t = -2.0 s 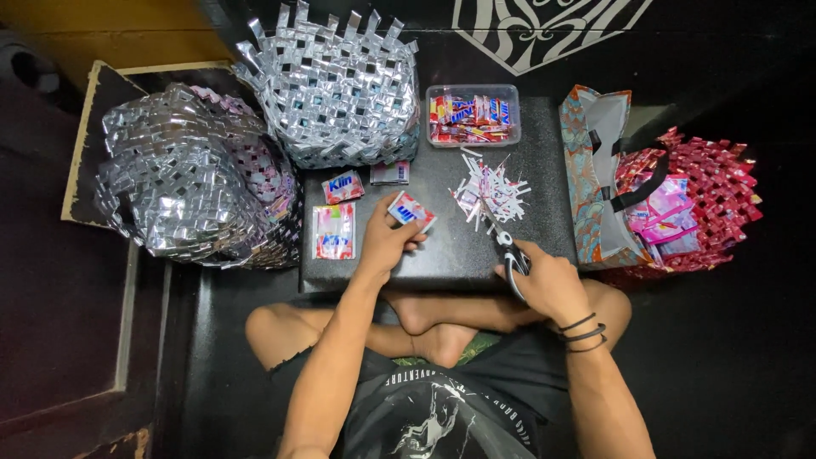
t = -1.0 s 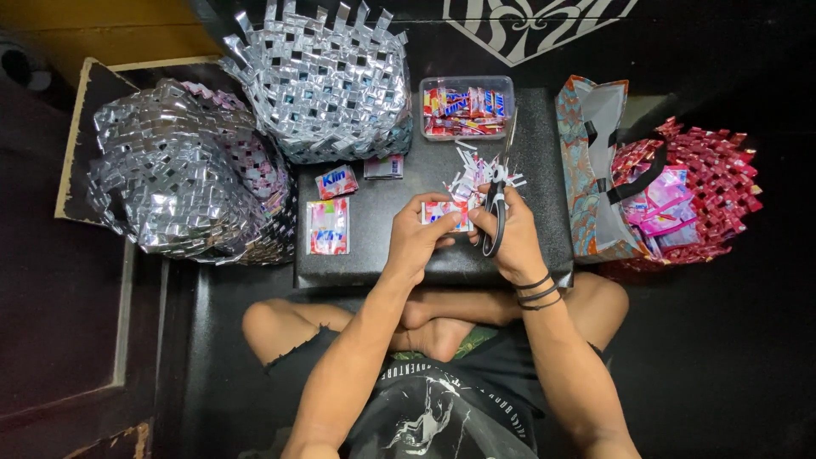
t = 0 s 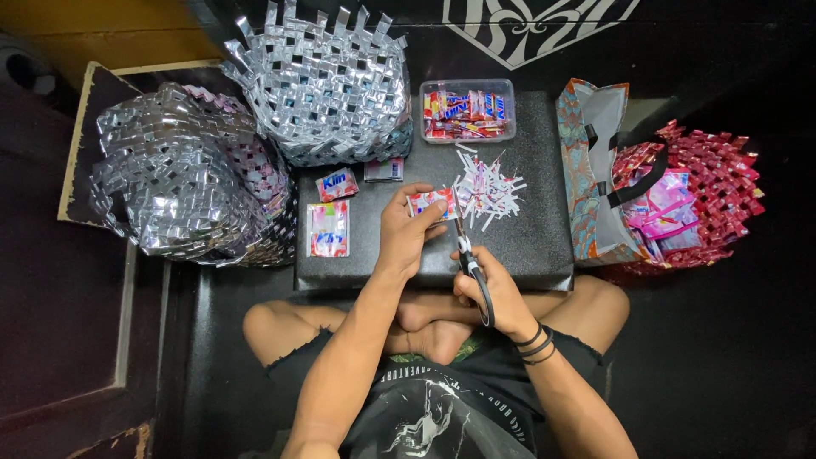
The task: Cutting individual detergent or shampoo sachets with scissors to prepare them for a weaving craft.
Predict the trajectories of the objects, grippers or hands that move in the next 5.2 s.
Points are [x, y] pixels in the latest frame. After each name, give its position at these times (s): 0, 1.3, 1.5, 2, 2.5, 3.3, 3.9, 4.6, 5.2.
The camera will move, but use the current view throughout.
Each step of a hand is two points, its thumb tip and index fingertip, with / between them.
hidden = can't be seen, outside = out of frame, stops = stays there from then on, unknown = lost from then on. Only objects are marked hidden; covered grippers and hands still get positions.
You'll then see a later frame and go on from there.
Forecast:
black and white scissors: [465, 251] [468, 253] [467, 252] [483, 209] [480, 198] [478, 197] [457, 264] stops
small cut Klin sachet piece: [432, 205] [438, 206] [437, 206] [452, 208] [431, 205] [428, 221] [422, 214] stops
left hand: [444, 202]/[428, 188] [450, 203]/[436, 188] [451, 204]/[437, 188] [448, 204]/[447, 202] [434, 217]/[428, 223] [441, 220]/[429, 205] [435, 211]/[422, 199] stops
right hand: [454, 280]/[452, 259] [455, 278]/[454, 263] [454, 278]/[453, 263] [450, 228]/[473, 209] [447, 218]/[464, 193] [450, 223]/[461, 202] [447, 294]/[441, 270] [443, 286]/[439, 266] [444, 282]/[441, 268]

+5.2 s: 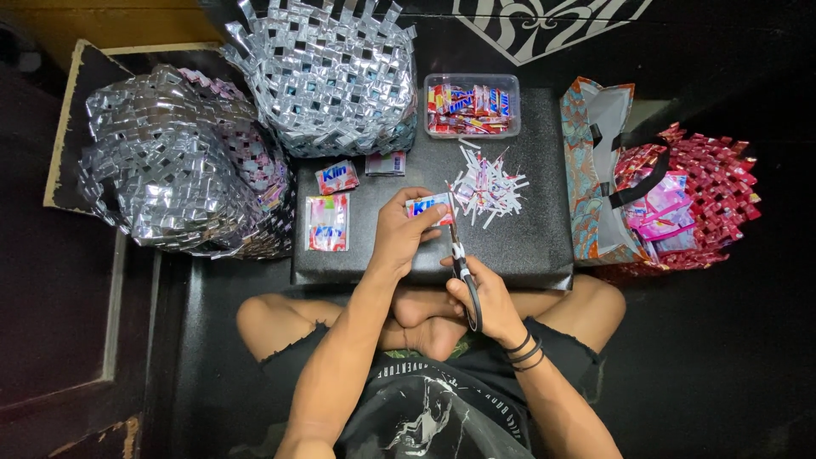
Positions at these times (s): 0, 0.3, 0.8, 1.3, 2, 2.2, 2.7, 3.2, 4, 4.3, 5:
black and white scissors: [459, 255] [460, 255] [478, 243] [499, 207] [491, 205] [461, 209] [442, 208] [444, 207] [446, 209] [443, 210] [463, 216]
small cut Klin sachet piece: [430, 210] [431, 210] [440, 210] [453, 218] [439, 218] [414, 224] [332, 174] stops
pink and white Klin sachet: [326, 222] [326, 222] [326, 222] [326, 222] [326, 222] [326, 222] [326, 222] [326, 222] [325, 220] [342, 243] [424, 237]
left hand: [445, 206]/[431, 196] [447, 206]/[432, 195] [452, 204]/[445, 199] [451, 217]/[442, 209] [426, 233]/[429, 228] [399, 232]/[399, 227] [321, 183]/[318, 181] [325, 183]/[316, 185] [348, 237]/[332, 224] [364, 270]/[353, 253] [411, 251]/[412, 250]
right hand: [446, 279]/[443, 265] [447, 280]/[444, 264] [461, 269]/[461, 255] [464, 229]/[478, 209] [457, 222]/[473, 202] [431, 229]/[448, 207] [419, 231]/[431, 212] [421, 230]/[432, 212] [424, 229]/[433, 213] [421, 232]/[431, 215] [433, 232]/[451, 214]

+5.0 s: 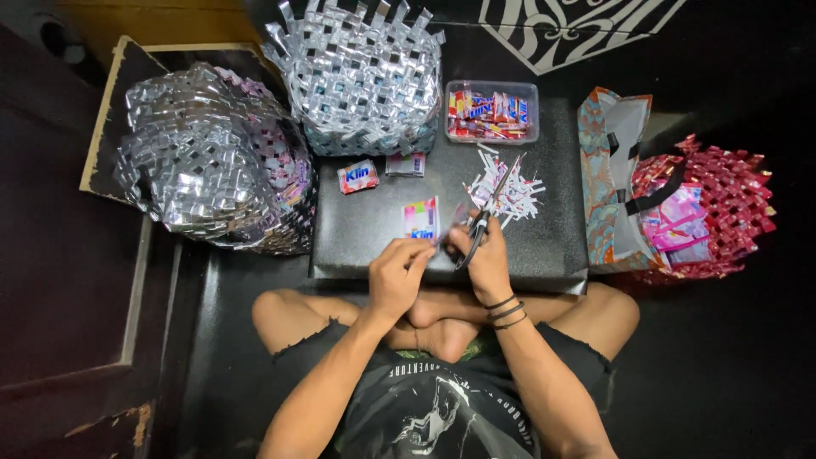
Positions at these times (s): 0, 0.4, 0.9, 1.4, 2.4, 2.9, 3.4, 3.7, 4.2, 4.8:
black and white scissors: [482, 217] [514, 213] [537, 204] [530, 205] [538, 209] [507, 252] [494, 267] stops
pink and white Klin sachet: [444, 235] [452, 223] [466, 210] [465, 204] [460, 203] [457, 192] [454, 197] stops
left hand: [431, 248]/[432, 247] [431, 238]/[431, 236] [443, 246]/[442, 228] [480, 215]/[476, 222] [482, 223]/[476, 223] [488, 209]/[471, 202] [487, 219]/[465, 205] stops
right hand: [452, 231]/[469, 215] [484, 218]/[496, 206] [500, 221]/[518, 201] [495, 220]/[512, 201] [496, 224]/[518, 203] [480, 291]/[484, 246] [474, 309]/[471, 265] [474, 308]/[471, 266] [471, 302]/[470, 267] [471, 296]/[470, 266]

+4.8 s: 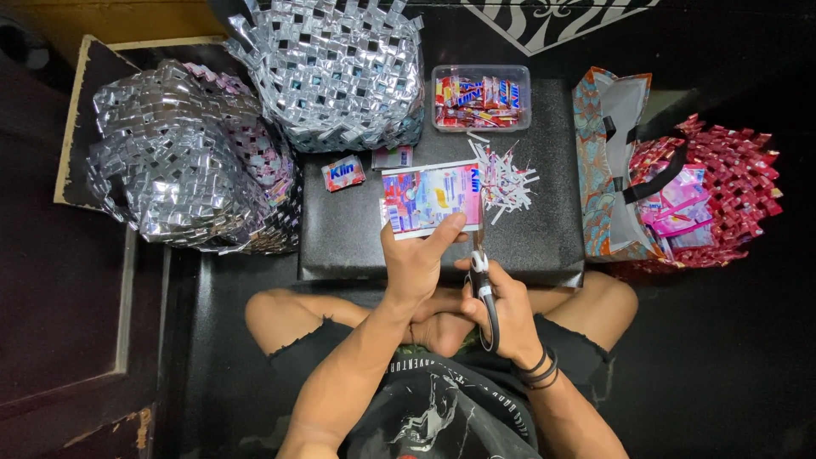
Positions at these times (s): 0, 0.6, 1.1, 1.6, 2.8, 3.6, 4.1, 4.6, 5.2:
black and white scissors: [479, 265] [479, 264] [481, 260] [480, 258] [496, 254] [500, 245] [536, 226] [531, 232] [523, 221]
pink and white Klin sachet: [431, 199] [430, 198] [433, 201] [434, 204] [453, 209] [462, 205] [455, 246] [454, 240] [457, 234]
left hand: [466, 220]/[444, 200] [464, 217]/[442, 199] [468, 219]/[447, 203] [469, 222]/[449, 205] [485, 231]/[468, 217] [489, 224]/[473, 217] [473, 237]/[463, 225] [413, 198]/[437, 193] [450, 236]/[446, 228]
right hand: [458, 299]/[458, 265] [457, 297]/[460, 267] [460, 292]/[461, 264] [458, 290]/[461, 259] [473, 281]/[476, 255] [475, 269]/[479, 252] [513, 247]/[510, 228] [489, 251]/[506, 228] [488, 240]/[506, 217]

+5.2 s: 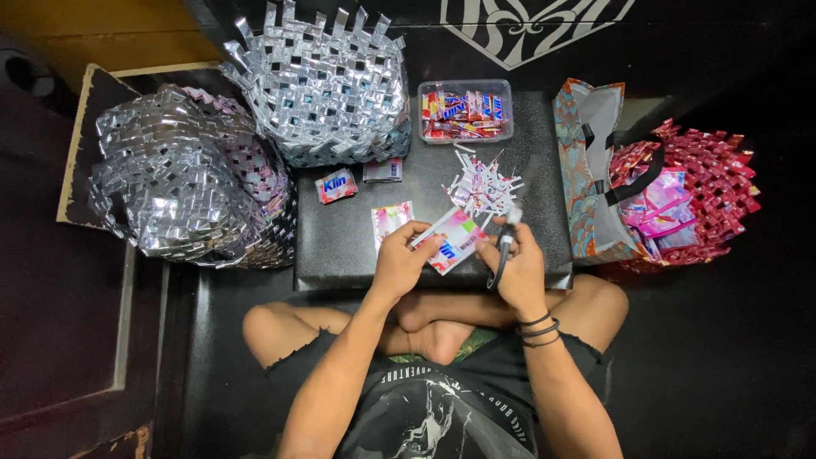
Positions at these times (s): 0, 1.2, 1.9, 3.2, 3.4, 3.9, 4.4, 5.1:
black and white scissors: [510, 223] [535, 185] stops
pink and white Klin sachet: [447, 240] [381, 226] [387, 223] [432, 204] [429, 203] [429, 199] [433, 206] [425, 200]
left hand: [441, 241]/[437, 234] [368, 226]/[367, 227] [377, 225]/[375, 225] [421, 209]/[421, 207] [425, 216]/[422, 219] [435, 223]/[431, 225] [395, 208]/[418, 200] [442, 215]/[432, 212]
right hand: [477, 244]/[494, 221] [439, 245]/[449, 223] [485, 105]/[487, 107] [440, 225]/[443, 217] [455, 208]/[454, 207] [462, 198]/[462, 196] [470, 211]/[461, 201] [482, 208]/[488, 188]

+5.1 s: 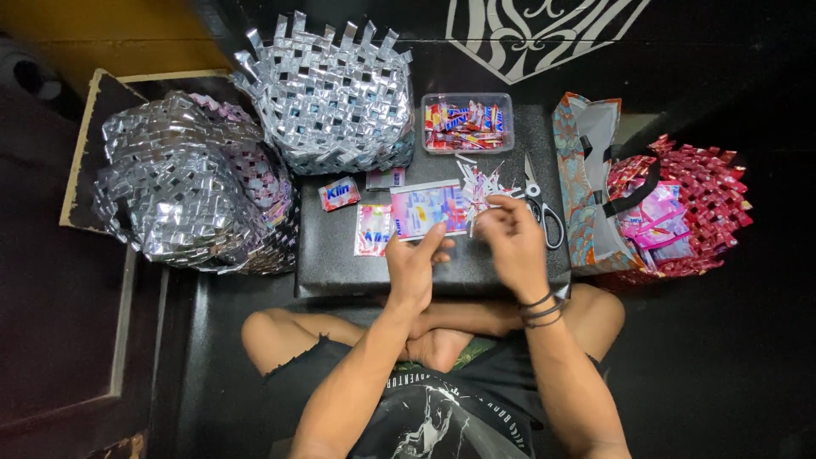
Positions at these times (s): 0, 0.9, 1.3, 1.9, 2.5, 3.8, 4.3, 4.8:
black and white scissors: [535, 196] [554, 197] [522, 203] [491, 245] [472, 269] stops
right hand: [484, 218]/[490, 200] [556, 228]/[567, 206] [481, 238]/[499, 206] [471, 294]/[474, 246] [454, 322]/[454, 270] [451, 314]/[453, 271] stops

